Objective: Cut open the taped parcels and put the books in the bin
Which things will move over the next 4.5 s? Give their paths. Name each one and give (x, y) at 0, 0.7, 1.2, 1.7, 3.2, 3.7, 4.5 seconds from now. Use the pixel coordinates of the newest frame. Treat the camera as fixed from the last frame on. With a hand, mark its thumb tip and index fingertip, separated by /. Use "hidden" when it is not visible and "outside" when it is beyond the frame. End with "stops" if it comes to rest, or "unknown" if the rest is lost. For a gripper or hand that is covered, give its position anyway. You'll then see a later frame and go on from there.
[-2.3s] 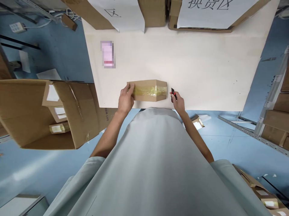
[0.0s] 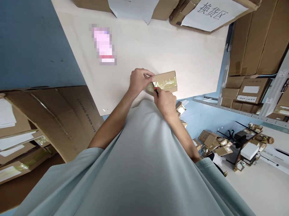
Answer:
taped cardboard parcel with narrow label: (163, 83) (164, 84) (163, 80) (162, 81) (164, 84) (156, 84) (172, 85)
red and black utility knife: (156, 91) (170, 100) (184, 88) (181, 84) (186, 80) (189, 85) (189, 85)
left hand: (154, 79)/(154, 76) (153, 78)/(155, 75) (175, 84)/(176, 83) (174, 85)/(175, 83) (166, 89)/(164, 81) (156, 91)/(152, 82) (162, 87)/(154, 83)
right hand: (156, 93)/(155, 92) (166, 101)/(165, 98) (181, 90)/(179, 89) (179, 85)/(178, 86) (183, 84)/(183, 80) (167, 78)/(163, 77) (188, 86)/(183, 86)

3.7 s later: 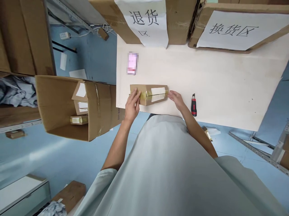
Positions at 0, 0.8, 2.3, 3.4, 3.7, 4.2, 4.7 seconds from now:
taped cardboard parcel with narrow label: (149, 94) (166, 99) (166, 96) (171, 94) stops
small pink and blue illustrated book: hidden hidden hidden (169, 101) (177, 99) (193, 89) (173, 95)
white foam wrapping sleeve: hidden (167, 101) (167, 92) (163, 102) (168, 98) (175, 94) (175, 94)
left hand: (139, 99)/(142, 91) (155, 98)/(154, 94) (172, 101)/(169, 102) (164, 105)/(164, 105) (163, 102)/(164, 103) (173, 86)/(173, 91) (156, 91)/(159, 86)
right hand: (169, 93)/(168, 91) (182, 105)/(182, 105) (180, 93)/(182, 85) (173, 100)/(171, 100) (185, 102)/(187, 102) (206, 101)/(206, 103) (179, 95)/(183, 99)

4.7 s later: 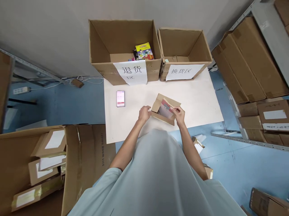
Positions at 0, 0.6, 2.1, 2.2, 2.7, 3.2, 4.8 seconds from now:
small pink and blue illustrated book: (166, 109) (173, 102) (165, 97) (166, 97) (163, 102) (163, 102) (148, 114)
left hand: (150, 112)/(152, 108) (152, 108)/(153, 102) (153, 116)/(154, 107) (156, 118)/(157, 111) (142, 105)/(143, 95) (137, 94)/(137, 95) (135, 112)/(138, 109)
right hand: (171, 107)/(173, 109) (177, 110)/(180, 114) (153, 110)/(156, 105) (150, 109)/(153, 105) (158, 109)/(158, 104) (159, 105)/(162, 100) (141, 116)/(145, 114)

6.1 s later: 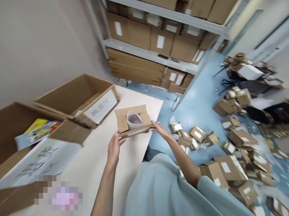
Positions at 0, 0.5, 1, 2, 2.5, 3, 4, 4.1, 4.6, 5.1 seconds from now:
taped cardboard parcel with narrow label: (134, 122) (204, 131) hidden hidden hidden hidden hidden hidden hidden hidden
white foam wrapping sleeve: (134, 120) (211, 133) hidden hidden hidden hidden hidden hidden hidden hidden
left hand: (117, 133)/(121, 130) (189, 128)/(188, 129) (138, 125)/(139, 126) outside outside outside outside outside outside outside
right hand: (152, 121)/(149, 122) (209, 141)/(205, 140) (145, 121)/(146, 123) outside outside unknown

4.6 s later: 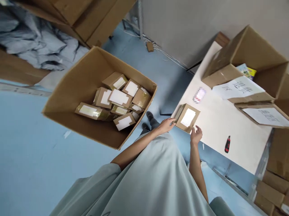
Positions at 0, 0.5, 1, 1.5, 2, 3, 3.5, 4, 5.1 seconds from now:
larger cardboard parcel with overlapping white labels: (141, 98) (141, 98) (139, 100) (129, 103) (176, 91) (213, 126) stops
labelled cardboard parcel with shiny yellow tape: (120, 98) (120, 98) (120, 98) (120, 98) (120, 98) (120, 98) (120, 98) (120, 98) (113, 107)
left hand: (174, 123)/(177, 120) (134, 116)/(136, 114) (140, 105)/(138, 109) (124, 108)/(127, 112) (156, 108)/(154, 108) (198, 132)/(198, 130) (159, 128)/(159, 124) (115, 125)/(115, 122) (105, 108)/(98, 103)
right hand: (194, 123)/(194, 124) (144, 97)/(143, 96) (144, 94)/(145, 93) (134, 93)/(135, 94) (188, 109)/(190, 107) (224, 141)/(220, 135) (183, 121)/(178, 118) (130, 117)/(129, 115) (123, 107)/(124, 108)

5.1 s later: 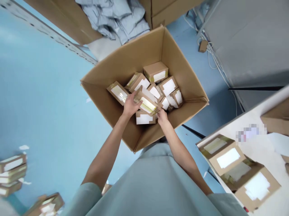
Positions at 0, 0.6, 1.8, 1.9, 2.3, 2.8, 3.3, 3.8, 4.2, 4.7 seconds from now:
labelled cardboard parcel with shiny yellow tape: (147, 102) (243, 159) (267, 211) stops
cardboard parcel with notched label and yellow tape: (138, 83) (138, 83) (138, 83) (138, 83) (138, 83) (138, 83) (138, 83) (137, 84) (144, 76) (242, 134)
left hand: (141, 101)/(136, 92) (235, 170)/(229, 149) outside/(261, 207) (248, 202)/(242, 188) (175, 149)/(174, 141) (137, 114)/(138, 109) (135, 96)/(133, 91) (132, 90)/(134, 91) (137, 85)/(140, 87) (247, 175)/(249, 172)
right hand: (157, 107)/(158, 107) (268, 203)/(256, 178) outside/(279, 215) outside/(273, 207) (205, 162)/(198, 151) (153, 113)/(153, 112) (147, 102)/(148, 103) (146, 104)/(146, 105) (149, 101)/(150, 103) (223, 161)/(220, 144)

